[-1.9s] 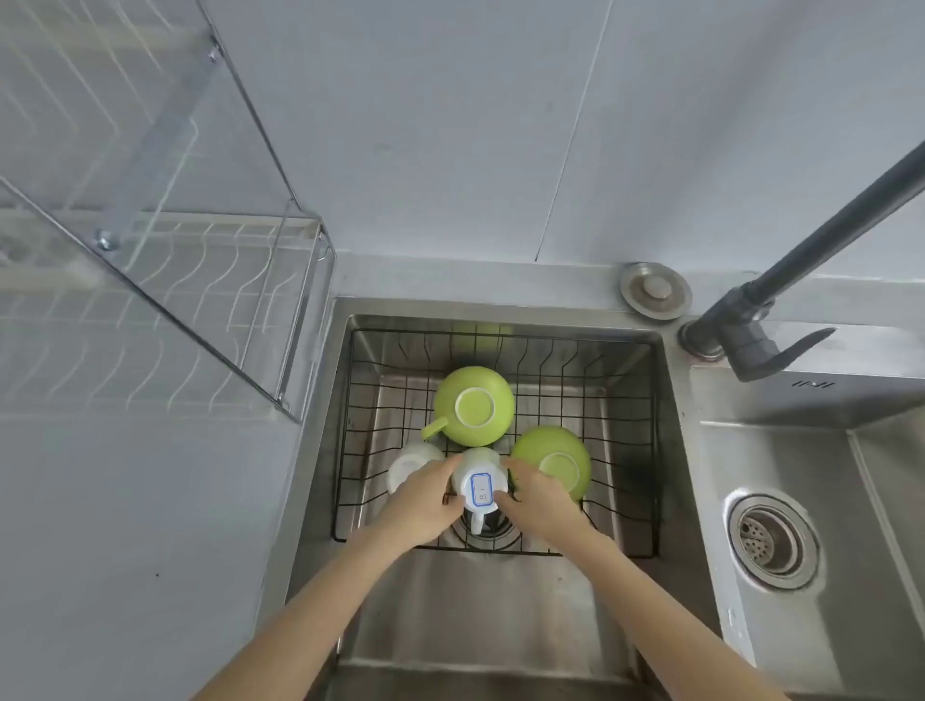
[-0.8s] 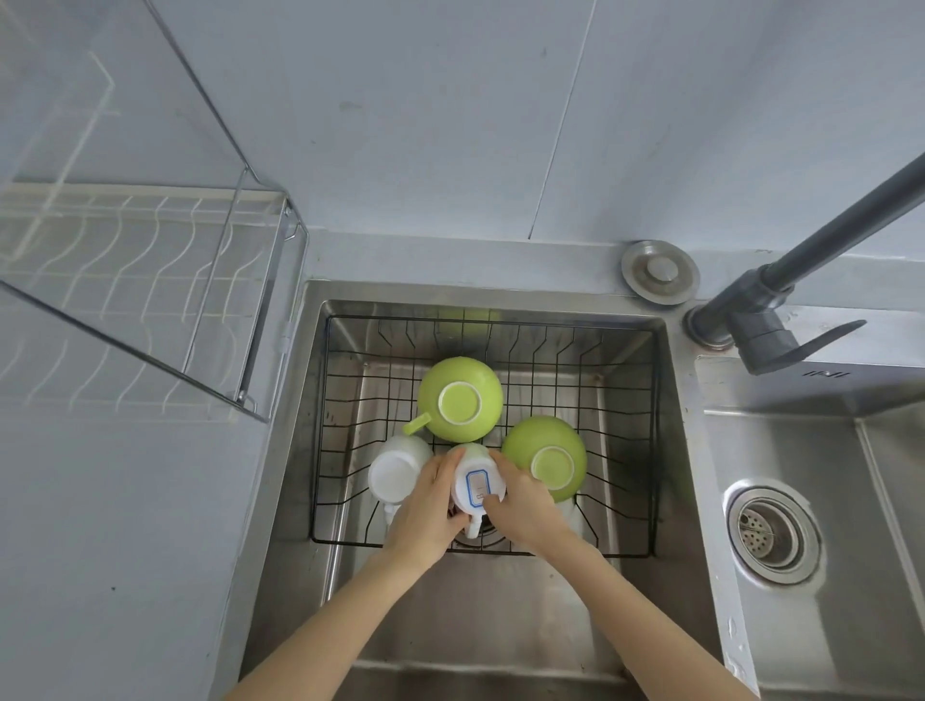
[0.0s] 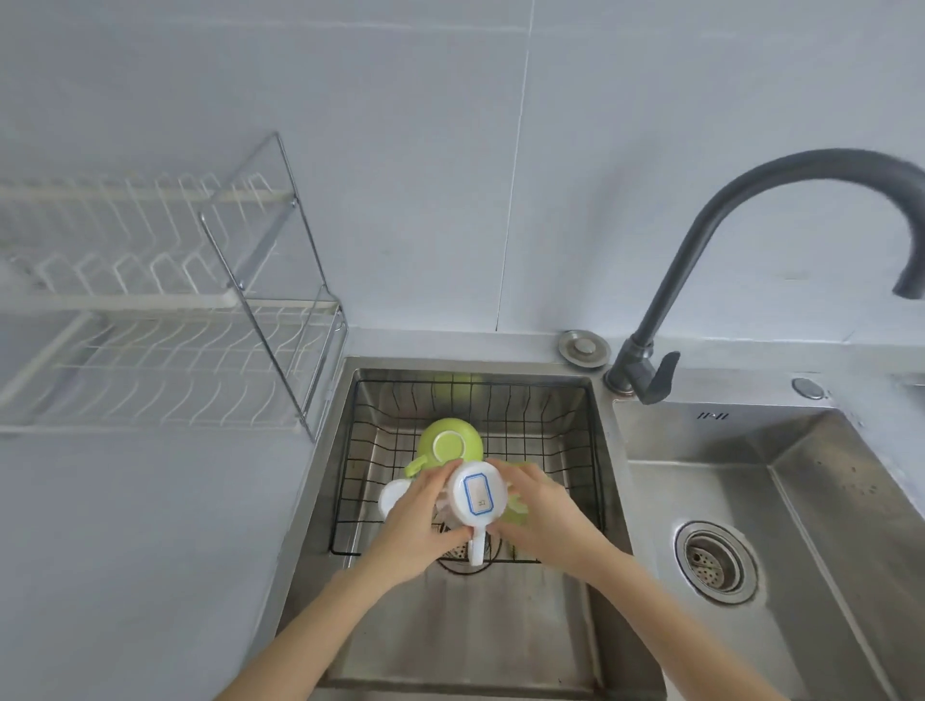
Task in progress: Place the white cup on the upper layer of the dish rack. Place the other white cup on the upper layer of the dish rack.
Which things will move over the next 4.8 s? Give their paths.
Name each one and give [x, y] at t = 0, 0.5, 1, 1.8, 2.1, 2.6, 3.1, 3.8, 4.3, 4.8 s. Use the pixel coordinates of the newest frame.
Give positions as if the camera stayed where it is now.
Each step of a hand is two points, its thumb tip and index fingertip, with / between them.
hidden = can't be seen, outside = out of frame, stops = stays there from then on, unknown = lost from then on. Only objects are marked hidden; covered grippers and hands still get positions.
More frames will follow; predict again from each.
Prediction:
white cup with blue label: [476, 494] [419, 476] [210, 385] [116, 155] [177, 196] [213, 249] [193, 243] stops
left hand: [480, 526]/[466, 459] [427, 536]/[416, 453] [152, 441]/[170, 332] [77, 169]/[90, 99] [146, 205]/[161, 156] [184, 248]/[200, 214] [153, 222]/[174, 180] [156, 190]/[176, 119] [301, 339]/[324, 275] [356, 441]/[373, 396]
right hand: [482, 520]/[478, 456] [417, 513]/[415, 426] [183, 414]/[183, 311] [72, 156]/[73, 65] [148, 193]/[158, 136] [187, 236]/[210, 205] [173, 213]/[176, 165] [254, 265]/[263, 172] [376, 395]/[389, 318] [422, 467]/[421, 402]

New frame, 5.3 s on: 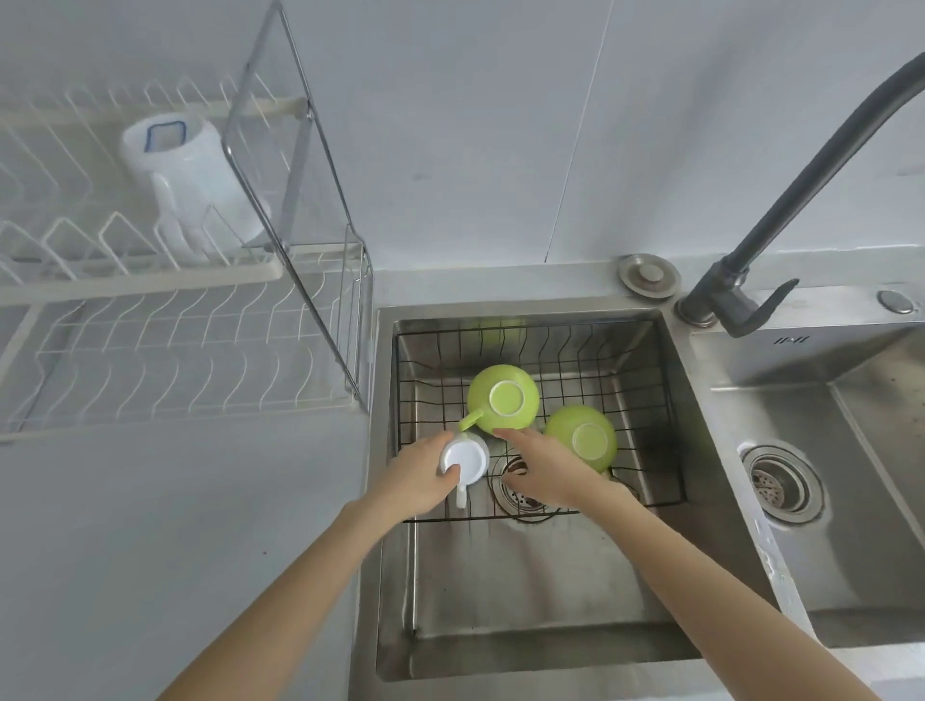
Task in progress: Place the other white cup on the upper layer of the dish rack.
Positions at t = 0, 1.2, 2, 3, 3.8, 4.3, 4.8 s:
plain white cup: [465, 458] [470, 459] [481, 446] [178, 347] outside [55, 198] [59, 204]
left hand: [456, 463]/[454, 432] [459, 472]/[465, 437] [474, 497]/[471, 421] [85, 450]/outside outside outside outside
right hand: [502, 474]/[491, 422] [471, 474]/[477, 427] [485, 493]/[485, 412] [114, 428]/[80, 255] outside outside outside

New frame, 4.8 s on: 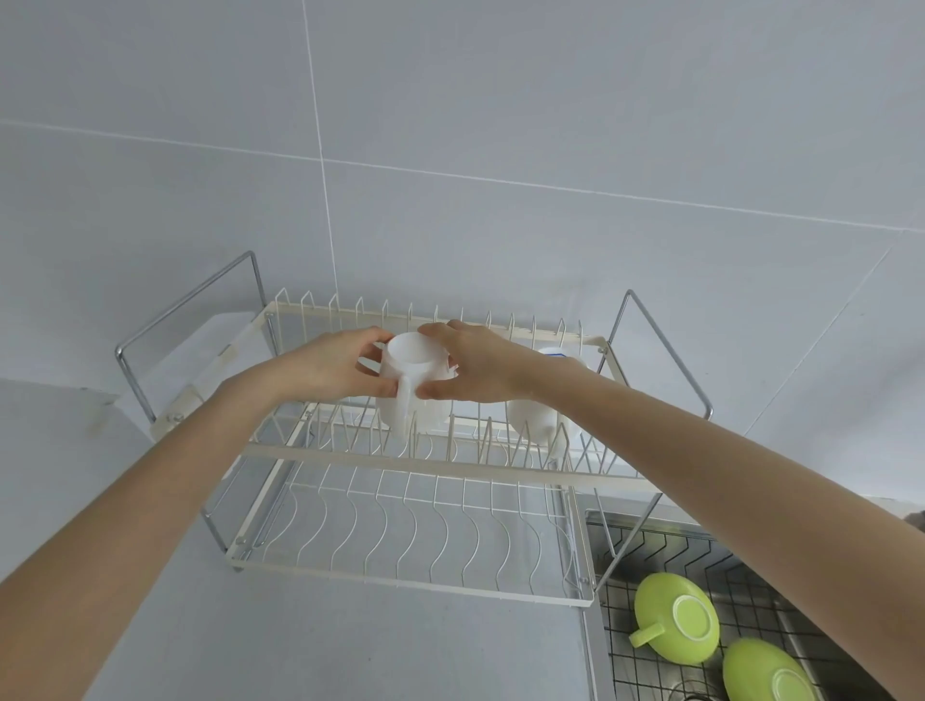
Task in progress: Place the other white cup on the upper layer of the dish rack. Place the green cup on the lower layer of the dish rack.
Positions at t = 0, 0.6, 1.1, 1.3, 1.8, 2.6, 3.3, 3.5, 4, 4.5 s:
left hand: [401, 393]/[405, 346] [403, 370]/[403, 328] [576, 364]/[571, 277] [709, 404]/[691, 303] outside/[918, 435] [910, 639]/[852, 551] [804, 684]/[752, 643] [788, 687]/[735, 648] [774, 680]/[727, 644] [794, 671]/[744, 638]
right hand: [417, 391]/[417, 328] [443, 385]/[434, 309] [638, 405]/[621, 302] [771, 454]/[761, 327] outside outside/[898, 566] [817, 696]/[796, 649] [801, 691]/[787, 649] [787, 690]/[786, 648] [817, 665]/[803, 631]

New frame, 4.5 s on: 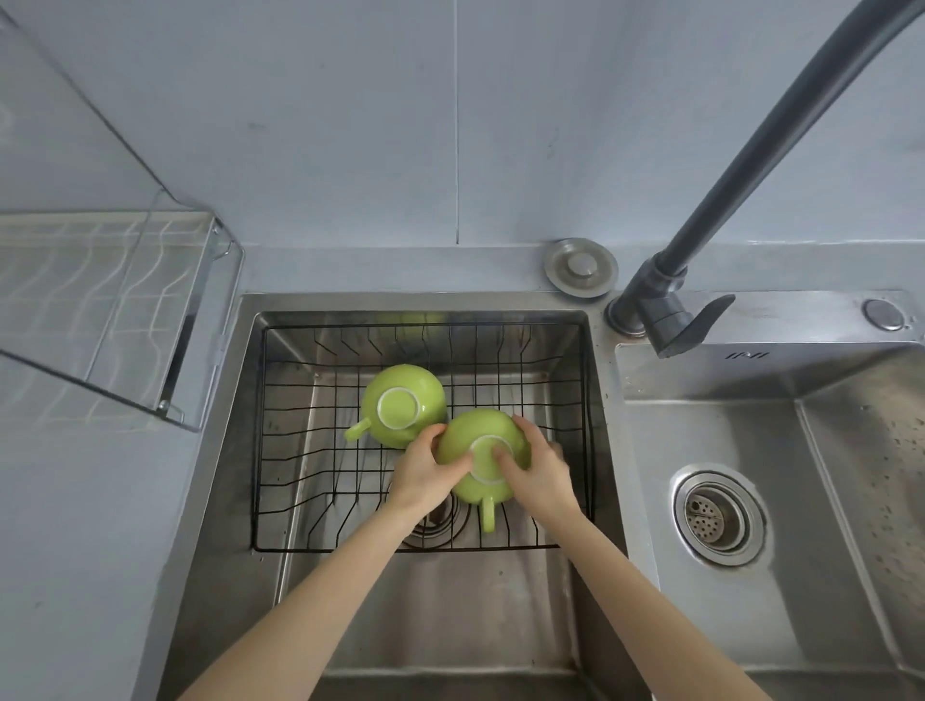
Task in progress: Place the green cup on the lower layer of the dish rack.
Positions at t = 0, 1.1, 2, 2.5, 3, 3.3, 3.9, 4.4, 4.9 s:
green cup: [483, 455] [189, 556] [22, 388] [88, 353] [86, 347] [95, 346] [79, 347] stops
left hand: [473, 452]/[450, 423] [93, 649]/[96, 512] outside outside/[13, 308] [12, 361]/[25, 311] [29, 361]/[43, 305] [2, 397]/[14, 314] outside [126, 544]/[148, 447]
right hand: [495, 444]/[512, 409] [121, 561]/[198, 501] outside/[30, 319] [14, 340]/[101, 306] outside/[71, 293] [1, 341]/[73, 289] outside/[55, 306] [1, 516]/[38, 413] [208, 550]/[247, 454]

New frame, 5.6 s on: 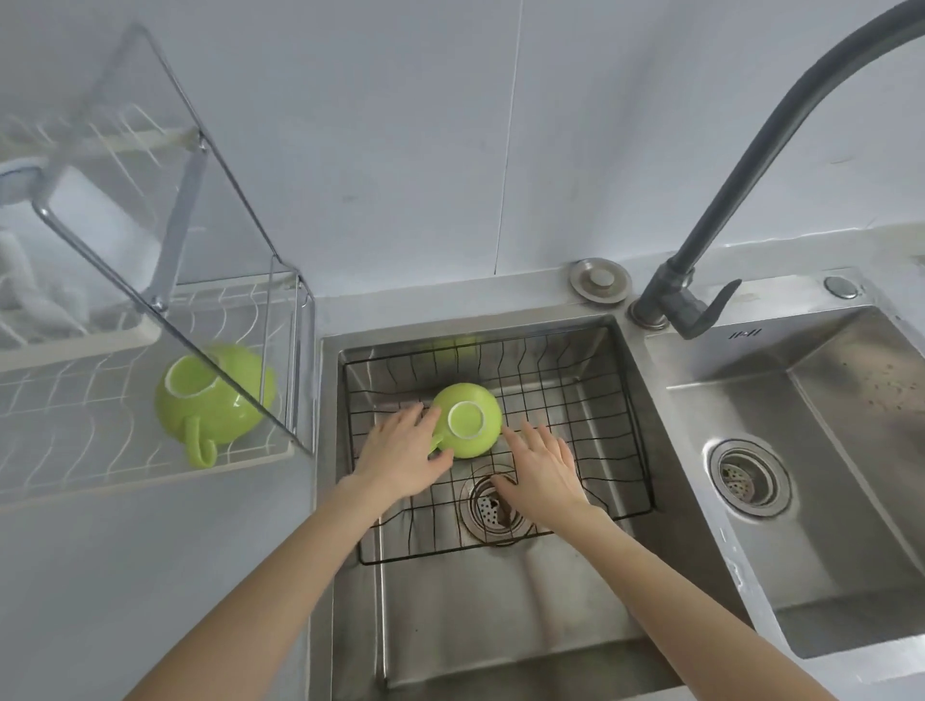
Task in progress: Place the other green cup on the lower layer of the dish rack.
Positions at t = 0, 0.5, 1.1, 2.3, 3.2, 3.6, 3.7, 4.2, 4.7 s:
green cup: [465, 419] [467, 417] [467, 422] [354, 549] [77, 513] [40, 441] [39, 428] [53, 420] [49, 422]
left hand: [455, 442]/[440, 397] [464, 411]/[439, 388] [462, 413]/[439, 389] [327, 611]/[298, 518] [49, 572]/[12, 478] [12, 489]/outside [14, 476]/outside [22, 462]/[5, 398] outside
right hand: [489, 469]/[502, 417] [477, 434]/[499, 416] [481, 424]/[501, 411] [363, 535]/[390, 493] [33, 499]/[108, 440] outside/[75, 372] [8, 410]/[80, 365] [30, 401]/[97, 365] [20, 415]/[59, 369]

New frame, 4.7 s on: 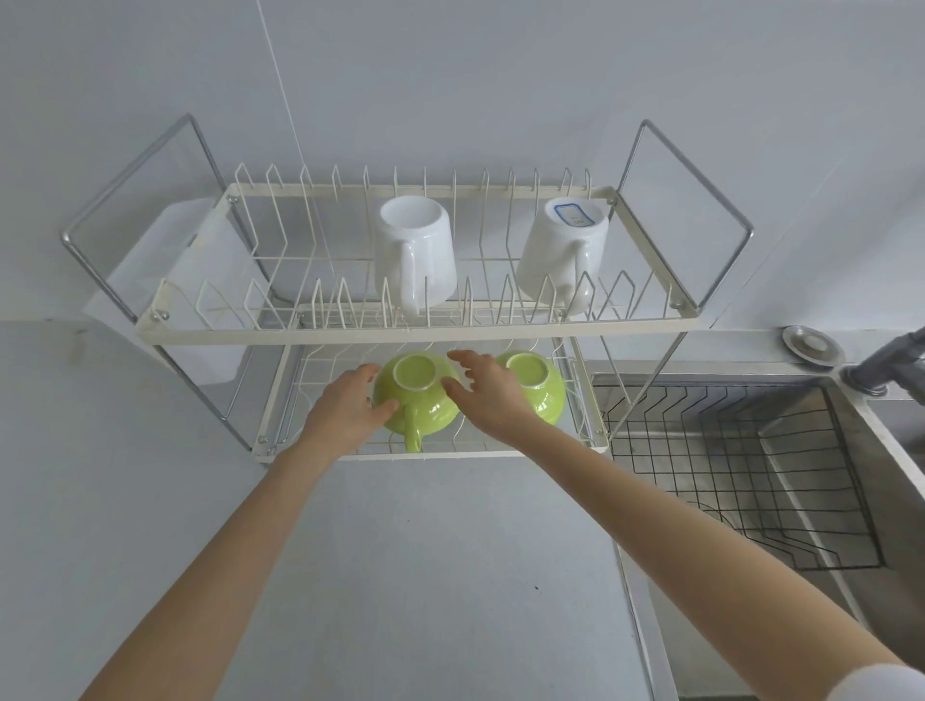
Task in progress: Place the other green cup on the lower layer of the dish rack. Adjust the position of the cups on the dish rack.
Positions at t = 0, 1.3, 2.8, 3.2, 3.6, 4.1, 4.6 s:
white cup with blue label: [564, 253] [564, 253] [564, 253] [560, 257] [553, 255] stops
plain white cup: [415, 252] [415, 252] [415, 252] [419, 257] [433, 257] [479, 254] [481, 258]
green cup: [416, 393] [450, 394] [433, 396] stops
left hand: [396, 403]/[377, 362] [456, 410]/[431, 354] [468, 243]/[461, 199] [450, 231]/[427, 169] [466, 249]/[454, 189] [512, 254]/[495, 192] [511, 252]/[496, 187]
right hand: [443, 380]/[449, 351] [518, 415]/[531, 353] [587, 265]/[578, 199] [561, 242]/[561, 183] [550, 242]/[549, 196] stops

